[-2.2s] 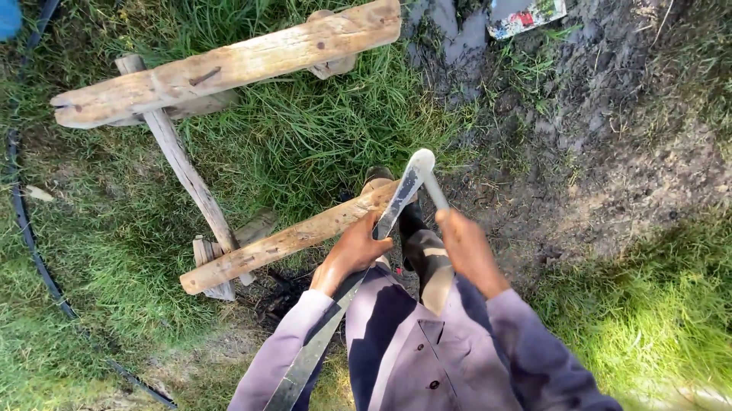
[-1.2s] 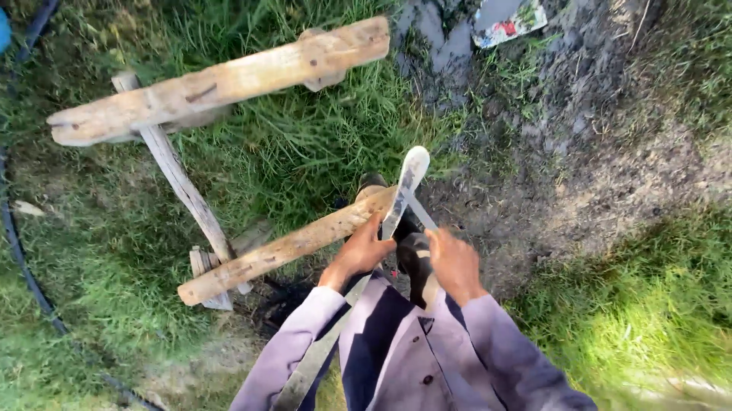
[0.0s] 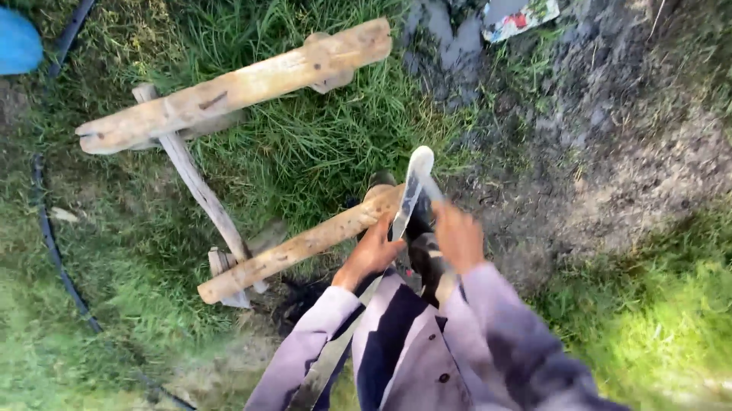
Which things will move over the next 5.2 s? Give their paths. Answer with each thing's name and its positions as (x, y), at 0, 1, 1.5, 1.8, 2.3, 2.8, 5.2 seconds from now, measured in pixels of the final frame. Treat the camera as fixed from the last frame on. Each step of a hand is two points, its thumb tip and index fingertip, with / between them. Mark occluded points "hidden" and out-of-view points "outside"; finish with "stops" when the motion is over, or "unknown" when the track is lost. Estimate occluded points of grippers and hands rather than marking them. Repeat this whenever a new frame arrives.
long metal grass slasher with wooden handle: (368, 292) (351, 360) (316, 373) (303, 374) (292, 365) (282, 347) hidden
flat metal hand file: (432, 190) (408, 263) (373, 272) (369, 267) (363, 262) stops
left hand: (412, 237)/(394, 206) (388, 310)/(386, 299) (355, 319)/(351, 309) (351, 317)/(343, 306) (337, 307)/(336, 299) (324, 289)/(324, 287) unknown
right hand: (437, 210)/(440, 219) (418, 284)/(432, 289) (386, 292)/(396, 298) (379, 287)/(389, 296) (370, 283)/(378, 291) (367, 273)/(373, 284) (352, 284)/(367, 298)

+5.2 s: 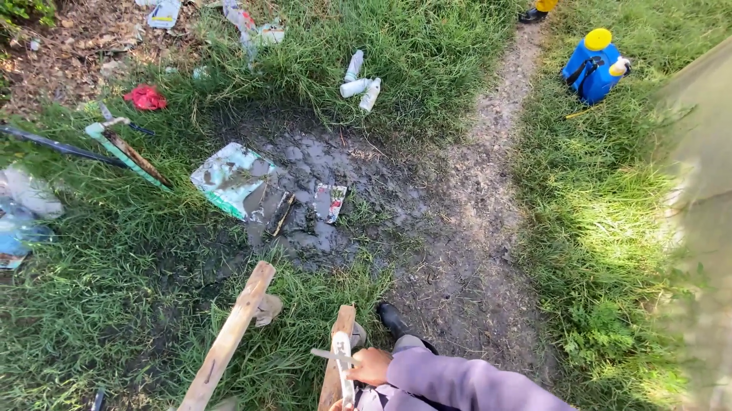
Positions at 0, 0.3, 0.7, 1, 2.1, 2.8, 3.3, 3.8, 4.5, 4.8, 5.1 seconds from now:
flat metal hand file: (334, 356) (335, 360) (338, 385) (369, 391) outside outside outside outside outside outside outside
right hand: (344, 374)/(362, 374) (348, 380)/(361, 379) (354, 407)/(372, 402) outside/(408, 409) outside outside outside outside outside outside outside

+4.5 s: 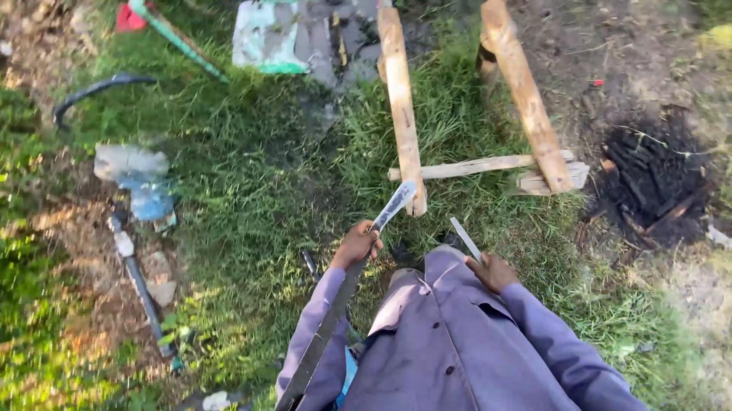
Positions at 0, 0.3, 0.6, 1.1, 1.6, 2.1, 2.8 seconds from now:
long metal grass slasher with wooden handle: (344, 292) (343, 277) (332, 264) (312, 248) (292, 201) (298, 177) (264, 173)
flat metal hand file: (467, 240) (470, 238) (456, 235) (454, 222) (423, 236) (376, 239) (356, 201)
left hand: (377, 232)/(379, 228) (381, 232)/(382, 228) (369, 225)/(369, 221) (358, 205)/(359, 206) (350, 184)/(353, 184) (347, 175)/(351, 175) (303, 158)/(319, 168)
right hand: (463, 257)/(479, 267) (462, 255)/(476, 264) (455, 250)/(465, 256) (452, 235)/(460, 242) (408, 245)/(407, 262) (362, 246)/(366, 255) (345, 208)/(347, 220)

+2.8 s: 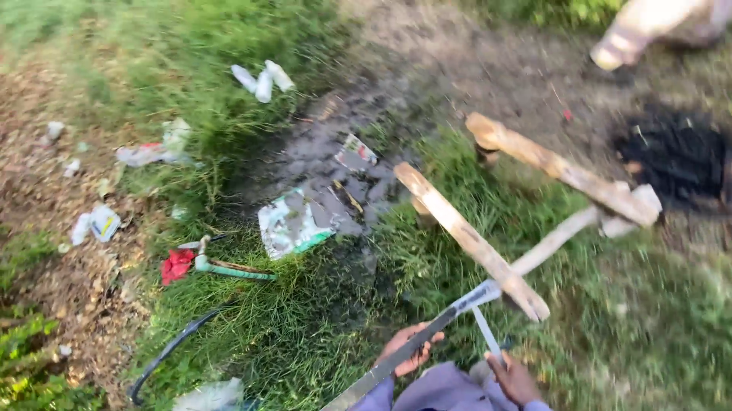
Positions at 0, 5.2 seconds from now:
flat metal hand file: (488, 336) (384, 281)
right hand: (487, 350)/(490, 360) (393, 327)/(404, 342)

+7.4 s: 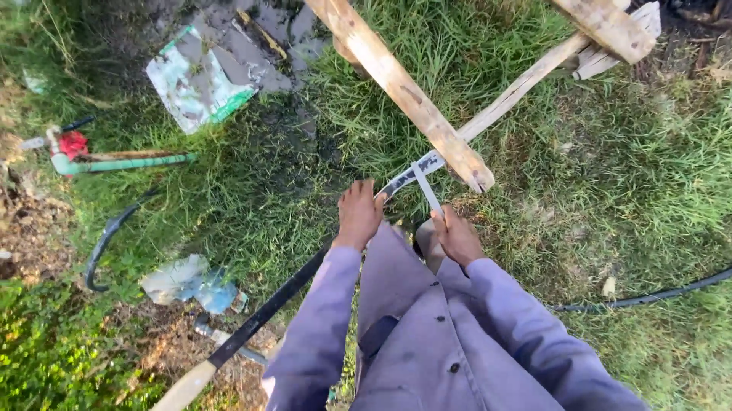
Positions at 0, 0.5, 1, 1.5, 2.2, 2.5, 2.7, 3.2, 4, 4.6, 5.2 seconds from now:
long metal grass slasher with wooden handle: (320, 257) (347, 245) (383, 190) (384, 181) (381, 189) (385, 184) (384, 182) (382, 186) (383, 181) (383, 181) (373, 185)
flat metal hand file: (428, 191) (427, 188) (426, 188) (417, 188) (416, 185) (423, 175) (432, 158) (428, 177) (434, 161) (427, 176) (415, 184)
left hand: (385, 197)/(373, 184) (389, 196)/(392, 210) (372, 191)/(375, 206) (383, 183)/(382, 194) (383, 197)/(380, 212) (378, 193)/(379, 204) (383, 187)/(382, 198) (379, 189)/(378, 206) (379, 184)/(376, 196) stops
right hand: (432, 215)/(439, 218) (426, 213)/(431, 225) (425, 211)/(431, 219) (420, 215)/(428, 225) (414, 219)/(424, 219) (418, 203)/(425, 214) (428, 186)/(436, 191) (425, 204)/(434, 208) (428, 186)/(436, 195) (426, 202)/(429, 210) (409, 211)/(420, 218)

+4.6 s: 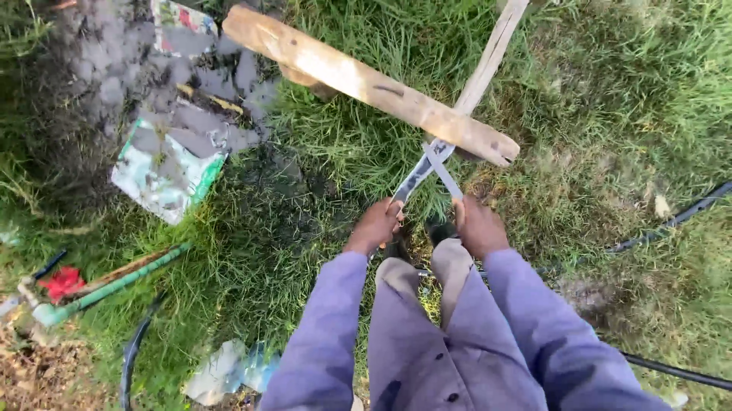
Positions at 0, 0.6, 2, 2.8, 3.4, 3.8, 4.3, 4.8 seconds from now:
long metal grass slasher with wooden handle: (399, 199) (391, 208) (396, 229) (397, 198) stops
flat metal hand file: (443, 172) (436, 187) (420, 192) (438, 205) (422, 205) (420, 194) (416, 157) (427, 198)
left hand: (397, 208)/(401, 221) (399, 205)/(397, 221) (425, 182)/(399, 164) (405, 210)/(393, 198) (400, 211)/(396, 202) stops
right hand: (454, 202)/(460, 209) (442, 220)/(456, 222) (435, 219)/(448, 223) (447, 239)/(459, 232) (440, 244)/(452, 248) (437, 235)/(445, 235) (432, 200)/(442, 199) (447, 237)/(459, 240)

